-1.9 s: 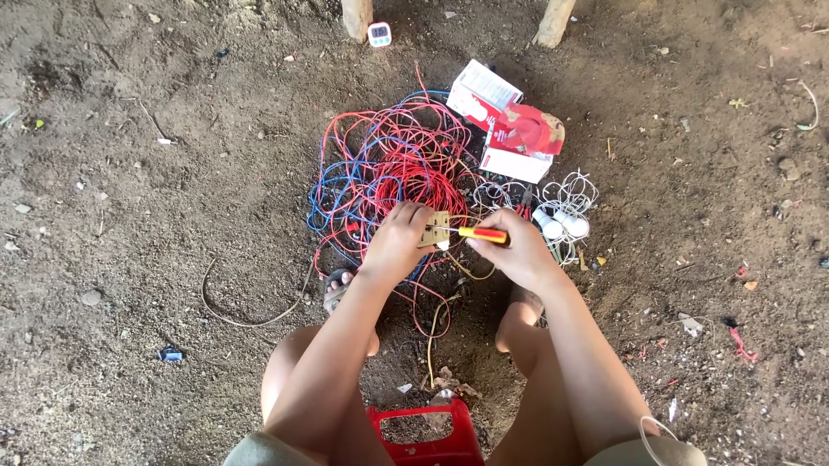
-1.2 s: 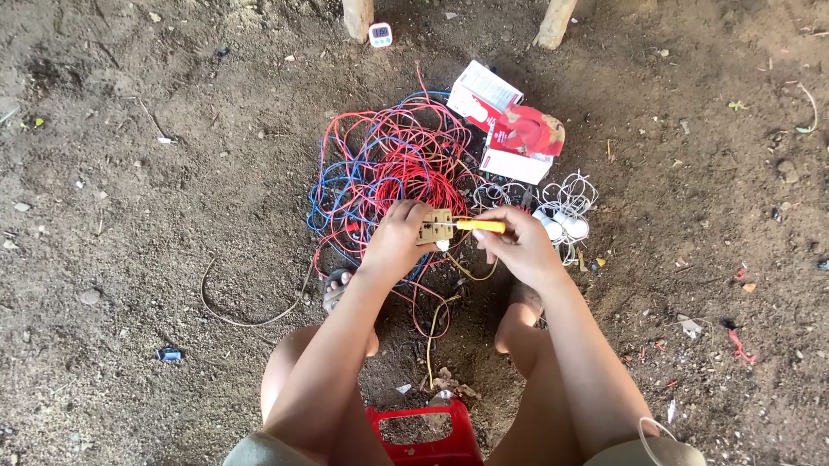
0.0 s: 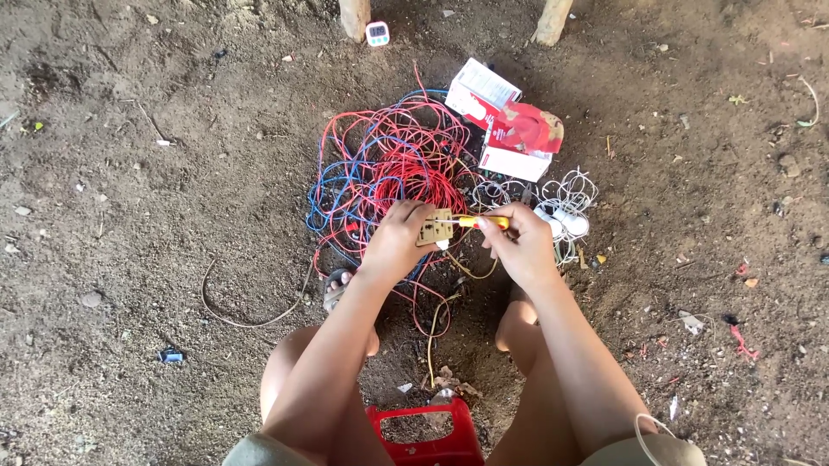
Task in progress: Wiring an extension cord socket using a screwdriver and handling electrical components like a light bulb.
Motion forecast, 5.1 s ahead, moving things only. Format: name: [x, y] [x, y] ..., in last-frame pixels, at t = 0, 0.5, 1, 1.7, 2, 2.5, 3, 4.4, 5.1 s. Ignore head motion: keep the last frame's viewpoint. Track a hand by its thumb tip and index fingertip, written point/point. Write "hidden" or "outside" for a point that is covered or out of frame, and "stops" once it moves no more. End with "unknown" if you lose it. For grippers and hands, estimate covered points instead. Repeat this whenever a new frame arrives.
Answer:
yellow and red screwdriver: [474, 221] [473, 226] [471, 227] [482, 223] [493, 220] [484, 225] [479, 229] [481, 223] [504, 219]
left hand: [435, 252]/[433, 208] [432, 251]/[432, 210] [432, 251]/[432, 209] [431, 249]/[430, 208] [434, 239]/[427, 199] stops
right hand: [483, 221]/[484, 218] [484, 216]/[485, 215] [472, 237]/[473, 224] [489, 220]/[491, 225] [504, 215]/[505, 218] [490, 226]/[489, 218] [479, 241]/[483, 225] [477, 235]/[479, 216] [504, 217]/[508, 216]

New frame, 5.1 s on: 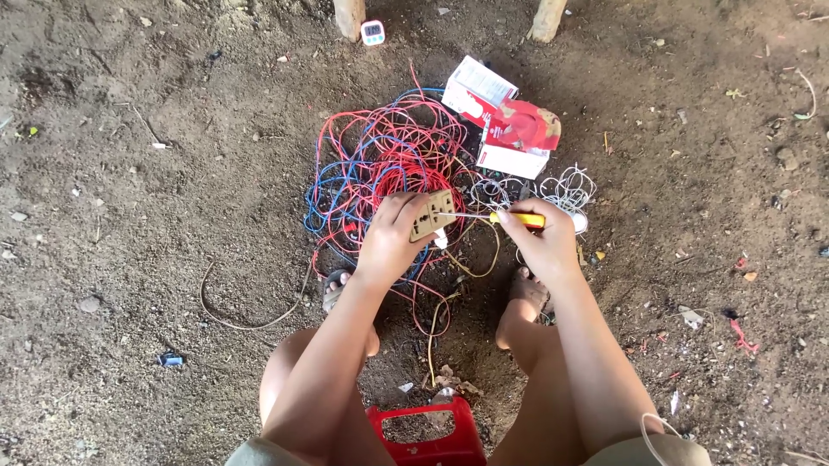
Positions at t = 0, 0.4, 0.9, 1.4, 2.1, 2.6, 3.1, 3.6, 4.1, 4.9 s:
beige extension socket block: [433, 215] [433, 214] [433, 214] [422, 200] [419, 200] [428, 213] [433, 215] [427, 211] [428, 216] [434, 220]
yellow and red screwdriver: [500, 217] [499, 218] [502, 218] [488, 215] [491, 217] [483, 224] [483, 229] [509, 216] [492, 226] [498, 239]
left hand: [432, 235]/[425, 198] [432, 233]/[425, 196] [434, 234]/[425, 197] [432, 221]/[401, 184] [429, 217]/[399, 183] [430, 230]/[420, 196] [433, 232]/[425, 198] [430, 228]/[416, 193] [428, 234]/[421, 199] [437, 246]/[443, 220]
right hand: [500, 216]/[504, 215] [498, 217]/[502, 217] [500, 215]/[504, 215] [487, 224]/[491, 211] [491, 223]/[498, 210] [481, 231]/[478, 220] [482, 236]/[480, 232] [511, 214]/[511, 213] [493, 234]/[489, 222] [501, 228]/[498, 249]

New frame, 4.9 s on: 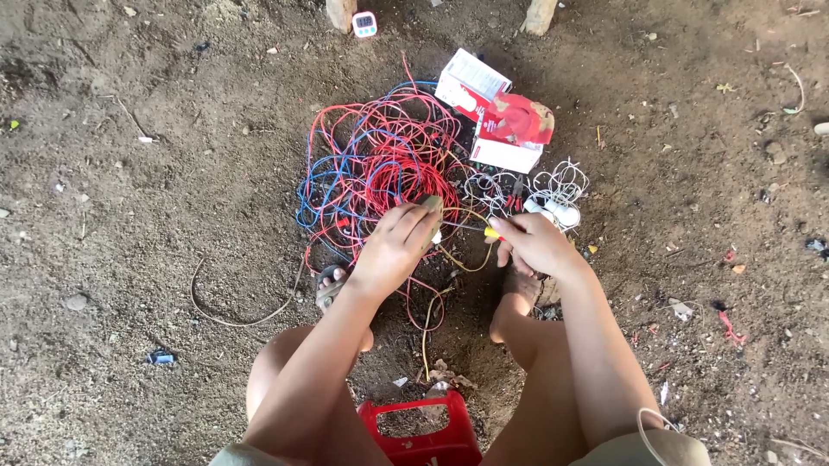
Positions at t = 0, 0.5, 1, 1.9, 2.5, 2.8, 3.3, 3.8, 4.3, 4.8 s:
beige extension socket block: [427, 215] [423, 217] [419, 216] [416, 224] [419, 227] [420, 228] [415, 225] [421, 230] stops
yellow and red screwdriver: [492, 233] [481, 227] [479, 229] [474, 232] [474, 238] [477, 240] [476, 232] stops
right hand: [495, 222]/[492, 243] [478, 242]/[489, 227] [479, 240]/[480, 237] [469, 245]/[474, 236] [475, 234]/[476, 256] [462, 264]/[477, 236] [466, 245]/[478, 242] [475, 239]/[480, 252] [473, 243]/[481, 235] [472, 239]/[475, 242]

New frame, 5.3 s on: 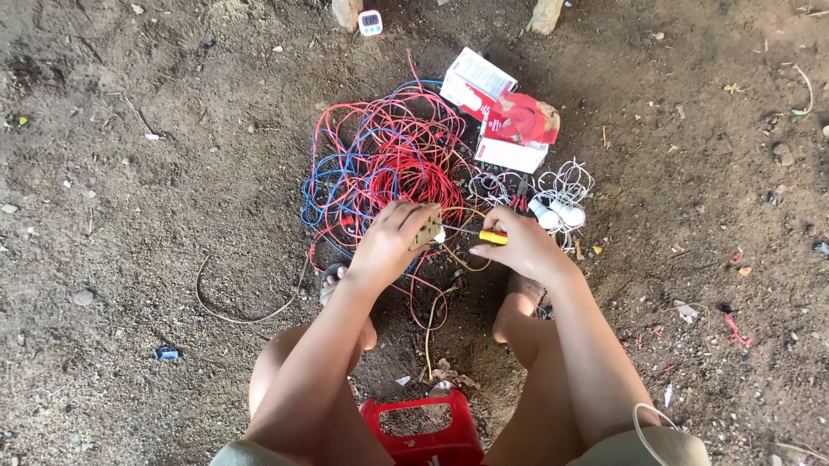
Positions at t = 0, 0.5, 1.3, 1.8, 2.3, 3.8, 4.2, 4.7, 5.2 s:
beige extension socket block: [426, 227] [429, 228] [426, 211] [444, 226] [437, 224] [425, 209] [430, 215] [427, 217] [410, 211]
yellow and red screwdriver: [484, 234] [485, 234] [503, 205] [499, 225] [488, 230] [468, 240] [469, 246] [453, 258] [446, 258]
left hand: [426, 248]/[434, 211] [429, 249]/[437, 210] [432, 231]/[419, 193] [444, 250]/[435, 202] [436, 242]/[433, 203] [416, 215]/[415, 191] [420, 216]/[424, 200] [412, 217]/[420, 207] [400, 211]/[403, 202]
right hand: [477, 255]/[487, 233] [482, 238]/[489, 249] [464, 241]/[486, 209] [464, 245]/[490, 229] [451, 250]/[479, 232] [464, 245]/[466, 237] [468, 252]/[476, 257] [451, 259]/[467, 272] [437, 247]/[432, 268]

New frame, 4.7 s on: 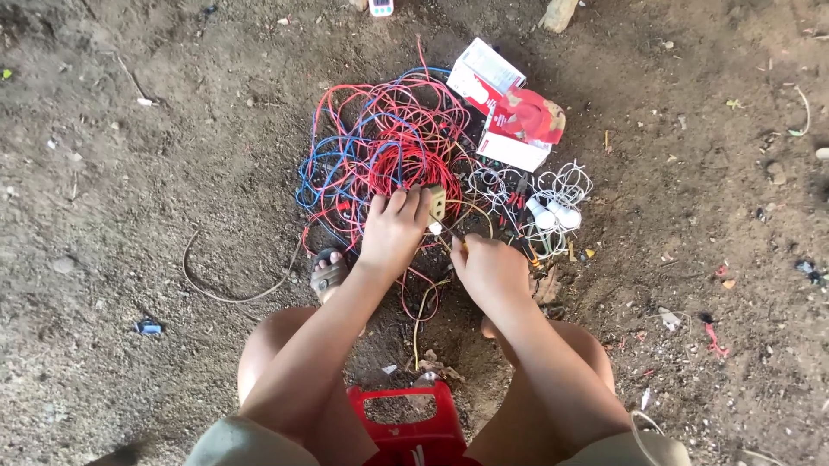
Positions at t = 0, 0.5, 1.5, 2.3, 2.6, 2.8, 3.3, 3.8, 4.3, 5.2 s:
beige extension socket block: [433, 203] [416, 196] [418, 208] [415, 212] [416, 213] [420, 215] [423, 218] [421, 214] stops
yellow and red screwdriver: [455, 247] [448, 247] [439, 241] [448, 254] [441, 244] [440, 239] [459, 241] [450, 242] [460, 234] [455, 232]
left hand: [417, 202]/[426, 193] [405, 195]/[410, 186] [413, 208]/[413, 202] [409, 211]/[408, 207] [407, 213]/[410, 209] [406, 214]/[410, 207] [410, 218]/[415, 211] [412, 218]/[415, 210] [403, 210]/[408, 201] [408, 206]/[409, 202]
right hand: [452, 248]/[467, 263] [440, 235]/[433, 255] [441, 248]/[447, 253] [437, 239]/[435, 254] [437, 244]/[438, 264] [438, 245]/[442, 247] [455, 248]/[468, 246] [443, 246]/[456, 270] [460, 248]/[468, 236] [459, 230]/[468, 247]

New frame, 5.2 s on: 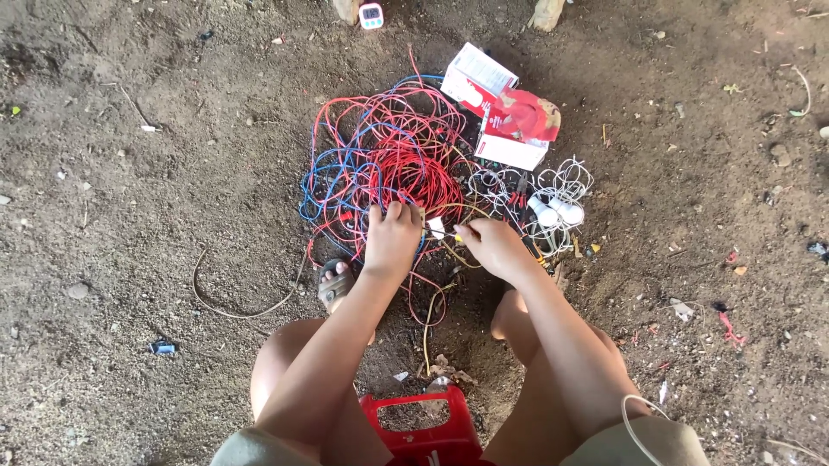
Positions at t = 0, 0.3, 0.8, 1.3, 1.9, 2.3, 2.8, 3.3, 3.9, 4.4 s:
right hand: [461, 235]/[471, 252] [450, 256]/[462, 231] [466, 242]/[470, 236] [458, 245]/[468, 241] [463, 239]/[467, 263] [462, 260]/[473, 232] [466, 250]/[478, 246] [460, 239]/[471, 246] [463, 246]/[471, 244] [463, 239]/[477, 253]

